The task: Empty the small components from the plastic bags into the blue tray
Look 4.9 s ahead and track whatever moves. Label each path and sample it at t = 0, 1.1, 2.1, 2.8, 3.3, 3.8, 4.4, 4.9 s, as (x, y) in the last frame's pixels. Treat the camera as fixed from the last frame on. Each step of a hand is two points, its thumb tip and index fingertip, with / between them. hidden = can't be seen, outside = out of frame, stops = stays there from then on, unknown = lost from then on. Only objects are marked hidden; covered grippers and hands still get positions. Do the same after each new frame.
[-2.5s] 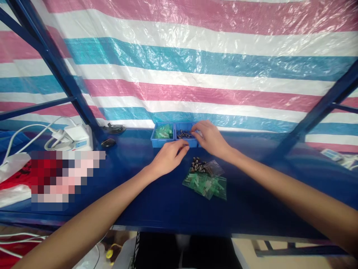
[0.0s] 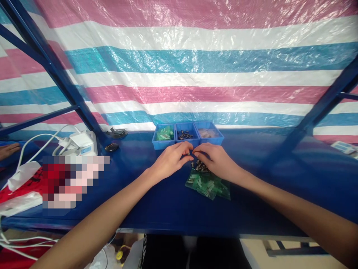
small black component: (192, 152) (193, 152) (191, 153) (194, 150) (193, 151) (194, 149) (190, 132) hidden
left hand: (193, 157)/(192, 151) (193, 153)/(190, 152) (193, 148)/(189, 159) (198, 153)/(195, 162) (195, 147)/(190, 156) (197, 151)/(194, 153) (186, 146)/(186, 146) (191, 156)/(192, 155)
right hand: (196, 152)/(193, 156) (194, 152)/(193, 156) (194, 153)/(195, 156) (197, 149)/(194, 151) (194, 153)/(195, 158) (196, 150)/(195, 150) (192, 132)/(189, 132) (200, 158)/(198, 158)

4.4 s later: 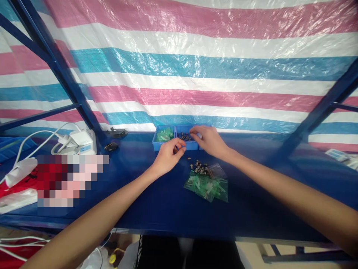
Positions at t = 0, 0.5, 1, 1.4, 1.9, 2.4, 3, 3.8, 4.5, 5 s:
small black component: hidden hidden (192, 159) (193, 156) (192, 153) stops
left hand: (186, 149)/(186, 148) (191, 159)/(192, 158) (187, 158)/(190, 160) (194, 157)/(193, 157) (188, 147)/(192, 153) (189, 154)/(193, 151) (191, 156)/(195, 151) (191, 154)/(197, 149) (189, 152)/(195, 148) (192, 154)/(194, 151)
right hand: (193, 135)/(190, 135) (199, 160)/(197, 161) (195, 160)/(193, 163) (197, 157)/(194, 157) (196, 156)/(195, 158) (195, 154)/(195, 156) (194, 152)/(194, 158) (195, 153)/(196, 160) (194, 155)/(193, 160) (197, 153)/(194, 155)

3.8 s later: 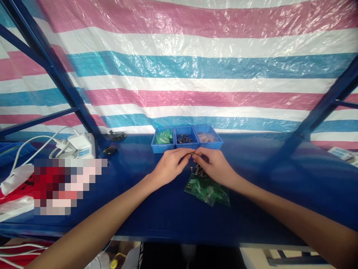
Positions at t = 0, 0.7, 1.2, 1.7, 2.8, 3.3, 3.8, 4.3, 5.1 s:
small black component: (194, 153) (191, 153) (192, 153) (193, 153) (193, 152) (188, 134) hidden hidden hidden
small black component: hidden hidden hidden hidden hidden hidden hidden (193, 165) (192, 156)
left hand: (190, 156)/(196, 151) (189, 154)/(194, 150) (192, 156)/(193, 153) (193, 155)/(192, 162) (190, 155)/(193, 155) (183, 152)/(186, 148) (188, 161)/(189, 161) (193, 171)/(191, 168) (193, 157)/(192, 162)
right hand: (194, 155)/(195, 163) (193, 158)/(193, 162) (196, 155)/(193, 157) (196, 156)/(192, 155) (194, 153)/(192, 157) (189, 134)/(187, 133) (195, 165)/(194, 167) (196, 162)/(196, 169) (195, 161)/(194, 162)

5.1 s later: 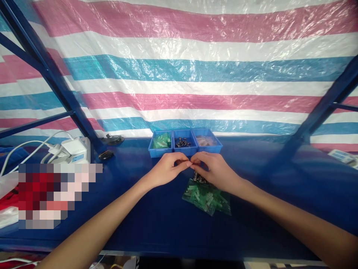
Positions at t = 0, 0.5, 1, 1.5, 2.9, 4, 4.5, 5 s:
small black component: (190, 161) (191, 162) (191, 163) (191, 160) (189, 159) (192, 160) (193, 139) hidden
left hand: (191, 163)/(190, 167) (193, 165)/(190, 167) (191, 163)/(191, 161) (192, 164)/(192, 164) (191, 162)/(190, 157) (187, 164)/(188, 158) (181, 159)/(184, 157) (200, 179)/(194, 170)
right hand: (193, 166)/(193, 167) (193, 162)/(192, 165) (191, 166)/(192, 172) (194, 160)/(193, 163) (193, 163)/(192, 163) (193, 161)/(194, 163) (196, 140)/(193, 141) (202, 166)/(198, 170)

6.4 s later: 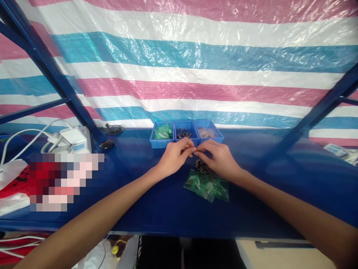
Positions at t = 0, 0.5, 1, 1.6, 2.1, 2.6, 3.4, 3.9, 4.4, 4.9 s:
small black component: (195, 151) (196, 149) (196, 148) (197, 146) (197, 147) (195, 148) (195, 148) (196, 147) (196, 147) (189, 128)
left hand: (196, 148)/(194, 150) (197, 151)/(197, 148) (195, 148)/(195, 149) (194, 150)/(197, 144) (194, 150)/(194, 147) (195, 152)/(192, 150) (194, 151)/(193, 148) (193, 150)/(196, 146) (195, 150)/(195, 149) (185, 145)/(186, 143)
right hand: (196, 152)/(198, 155) (199, 149)/(199, 154) (199, 151)/(198, 151) (200, 149)/(200, 152) (200, 148)/(198, 148) (199, 150)/(196, 150) (200, 149)/(197, 148) (196, 150)/(198, 155) (199, 148)/(196, 148) (192, 127)/(189, 127)

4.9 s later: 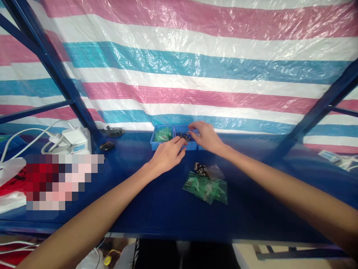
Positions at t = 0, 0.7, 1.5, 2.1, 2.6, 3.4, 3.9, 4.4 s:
small black component: hidden (196, 160) (194, 156) (195, 154) (196, 153) (197, 152) (197, 152) (196, 149)
left hand: (184, 148)/(186, 145) (195, 166)/(195, 163) (192, 159)/(193, 156) (192, 154)/(195, 153) (194, 153)/(197, 152) (195, 151)/(195, 155) (194, 155)/(196, 151) (193, 151)/(200, 148)
right hand: (191, 130)/(189, 130) (199, 158)/(198, 162) (196, 157)/(195, 161) (196, 155)/(194, 157) (196, 153)/(197, 159) (200, 153)/(199, 152) (196, 153)/(197, 157) (198, 150)/(196, 154)

